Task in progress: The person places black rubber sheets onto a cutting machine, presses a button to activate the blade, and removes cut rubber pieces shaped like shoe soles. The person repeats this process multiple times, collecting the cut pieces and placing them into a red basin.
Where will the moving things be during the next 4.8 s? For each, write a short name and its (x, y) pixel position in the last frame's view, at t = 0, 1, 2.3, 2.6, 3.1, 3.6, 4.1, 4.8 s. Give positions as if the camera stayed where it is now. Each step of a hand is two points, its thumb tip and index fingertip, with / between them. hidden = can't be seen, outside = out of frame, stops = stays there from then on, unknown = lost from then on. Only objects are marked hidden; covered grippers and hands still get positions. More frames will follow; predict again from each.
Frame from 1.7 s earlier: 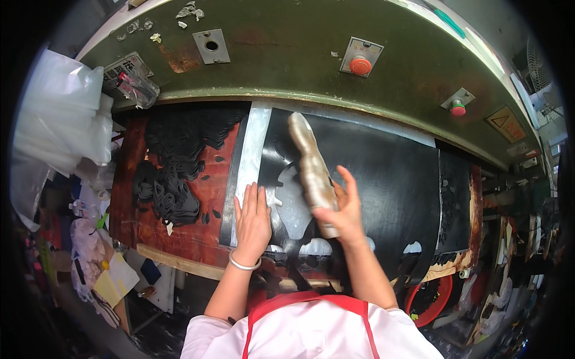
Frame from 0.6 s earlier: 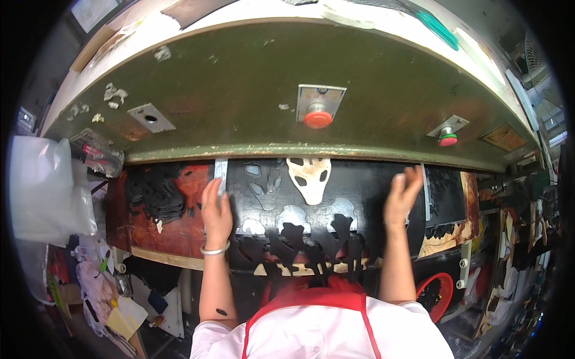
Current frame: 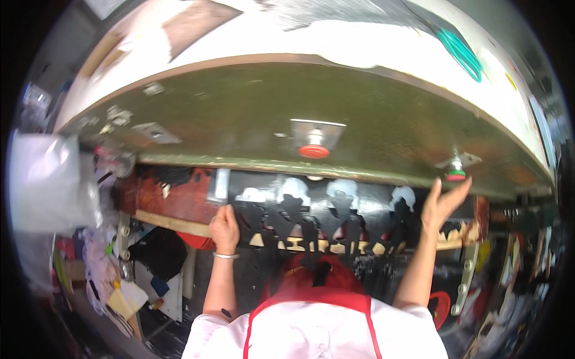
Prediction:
cream sole-shaped cutting die: (314, 178) (312, 186) (359, 229) (388, 241) (351, 219) (350, 176) stops
black rubber sheet with cutouts: (323, 206) (349, 216) (326, 223) (332, 227) (319, 229) (315, 214) (321, 200) (323, 203)
sliding wooden table with white cutting board: (301, 206) (298, 237) (298, 237) (298, 237) (298, 237) (301, 219) (313, 201) (314, 200)
left hand: (229, 207)/(230, 213) (304, 228)/(310, 214) (260, 228)/(260, 210) (262, 226)/(260, 207) (241, 255)/(232, 235) (236, 195)/(226, 178) (228, 206)/(220, 209) (228, 212)/(226, 218)
right hand: (437, 185)/(464, 183) (316, 235)/(342, 199) (349, 284)/(378, 261) (368, 299)/(399, 279) (343, 265)/(363, 247) (345, 197)/(373, 172) (447, 156)/(478, 159) (419, 217)/(422, 219)

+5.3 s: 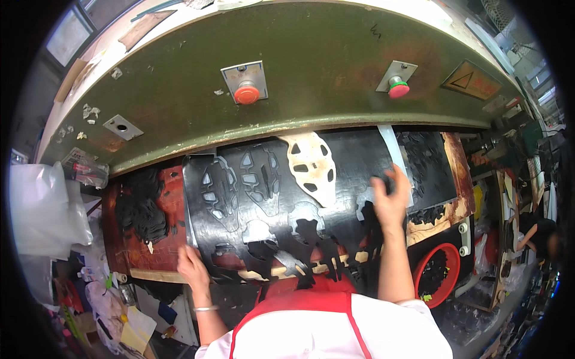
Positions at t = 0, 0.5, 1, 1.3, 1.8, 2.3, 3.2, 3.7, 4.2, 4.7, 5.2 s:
cream sole-shaped cutting die: (310, 162) (323, 187) (394, 185) (350, 169) (360, 148) (361, 150) (363, 155) (358, 191) (461, 205) (450, 229) (450, 229)
black rubber sheet with cutouts: (287, 197) (295, 212) (307, 215) (305, 205) (301, 179) (321, 170) (332, 188) (311, 203) (320, 230) (320, 230) (319, 243)
sliding wooden table with white cutting board: (287, 202) (293, 216) (293, 216) (293, 216) (296, 199) (374, 165) (325, 168) (296, 200) stops
bunch of black rubber sole cutouts: hidden hidden hidden hidden hidden hidden hidden hidden (358, 214) (354, 214) (239, 142)
left hand: (192, 244)/(194, 249) (243, 184)/(234, 166) (235, 179)/(229, 161) (234, 176)/(231, 161) (183, 215)/(179, 204) (186, 205)/(186, 207) (181, 211)/(180, 211) (260, 199)/(256, 180) (283, 225)/(280, 203) (381, 245)/(379, 237) (206, 134)/(222, 124)
right hand: (373, 188)/(390, 172) (332, 235)/(350, 204) (392, 234)/(415, 215) (367, 207)/(381, 176) (396, 167)/(401, 157) (364, 99)/(413, 96) (384, 198)/(395, 193) (360, 225)/(373, 190) (443, 231)/(459, 228) (427, 242)/(434, 243) (385, 249)/(383, 254)

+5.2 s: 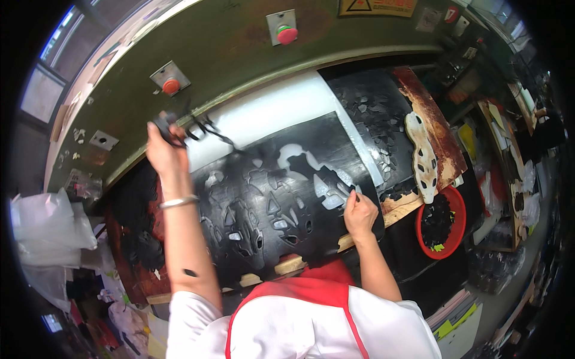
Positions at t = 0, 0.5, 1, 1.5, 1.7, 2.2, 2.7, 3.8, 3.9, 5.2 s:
black rubber sheet with cutouts: (279, 197) (269, 200) (268, 192) (276, 202) (273, 204) (268, 205) (265, 211) (269, 210) (268, 211) (268, 206)
bunch of black rubber sole cutouts: (190, 128) (258, 176) (289, 222) (138, 110) (110, 109) (257, 247) (235, 210) (89, 189) (109, 193) (196, 219)
left hand: (154, 123)/(165, 114) (290, 229)/(293, 216) (290, 223)/(298, 220) (95, 105)/(107, 97) (61, 110)/(71, 101) (259, 260)/(261, 251) (207, 213)/(218, 208) (70, 210)/(73, 195) (87, 210)/(88, 197) (187, 228)/(197, 227)
right hand: (350, 190)/(352, 198) (317, 243)/(319, 249) (302, 229)/(311, 242) (302, 229)/(310, 237) (303, 228)/(312, 236) (289, 252)/(283, 252) (273, 256)/(277, 250) (251, 262)/(255, 256) (250, 267)/(253, 261) (230, 236)/(241, 240)

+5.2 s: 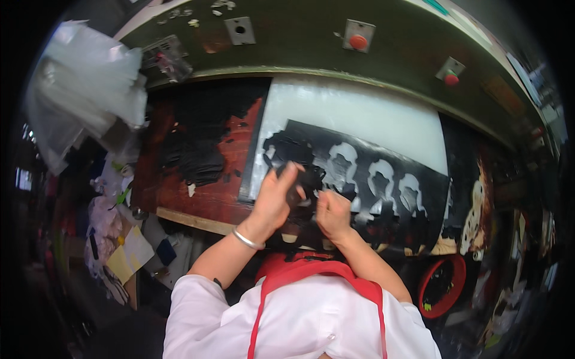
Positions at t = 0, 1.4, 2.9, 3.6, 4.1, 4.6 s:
black rubber sheet with cutouts: (364, 188) (348, 189) (361, 337) outside (168, 300) (168, 300)
bunch of black rubber sole cutouts: (292, 162) (190, 130) hidden hidden hidden hidden
left hand: (292, 163)/(301, 168) (173, 123)/(170, 120) (370, 265)/(374, 255) outside outside (358, 293)/(356, 292)
right hand: (317, 195)/(322, 204) (428, 203)/(425, 204) outside outside (198, 324)/(195, 319) (249, 354)/(249, 353)

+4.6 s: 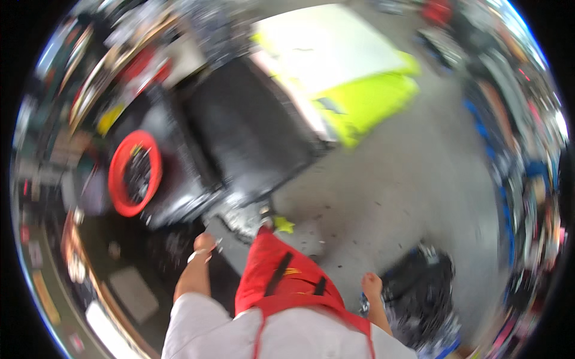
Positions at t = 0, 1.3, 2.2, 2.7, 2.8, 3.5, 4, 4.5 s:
smooth black rubber sheet: (247, 126) (258, 129) (260, 196) (138, 345) (152, 334) (140, 345) (132, 341) (133, 344)
left hand: (212, 236)/(215, 237) (290, 191)/(299, 199) (196, 336)/(161, 339) outside outside outside outside outside
right hand: (363, 278)/(362, 276) (333, 210)/(314, 216) (156, 303)/(141, 247) outside/(107, 358) (104, 319)/(96, 307) (95, 264)/(80, 252) (79, 273)/(76, 258) (73, 268)/(78, 273)

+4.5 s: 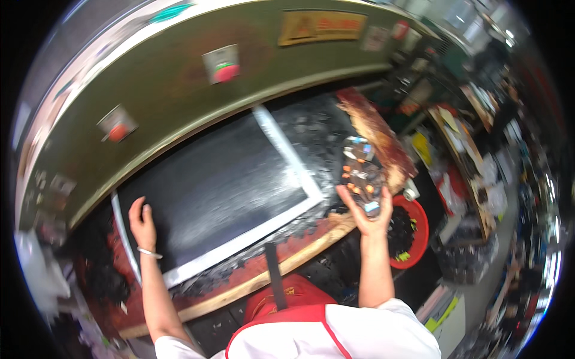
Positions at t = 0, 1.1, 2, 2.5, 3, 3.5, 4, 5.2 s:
cream sole-shaped cutting die: (362, 175) (161, 202) (157, 184) (157, 184) (157, 184) (185, 202) (193, 186) (177, 165)
sliding wooden table with white cutting board: (243, 202) (243, 202) (184, 198) (180, 199) (185, 227) (185, 227) (185, 227) (183, 196)
left hand: (145, 208)/(142, 200) (163, 249)/(147, 238) (154, 223)/(152, 222) (157, 232)/(155, 232) (160, 262)/(163, 259) (169, 268)/(152, 256) (155, 248)/(142, 236) (166, 232)/(166, 236)
right hand: (386, 188)/(364, 173) (174, 248)/(164, 233) (242, 114)/(268, 91) (241, 183)/(241, 183) (182, 208)/(184, 189) (185, 243)/(189, 199) (191, 222)/(184, 183) (237, 201)/(235, 198)

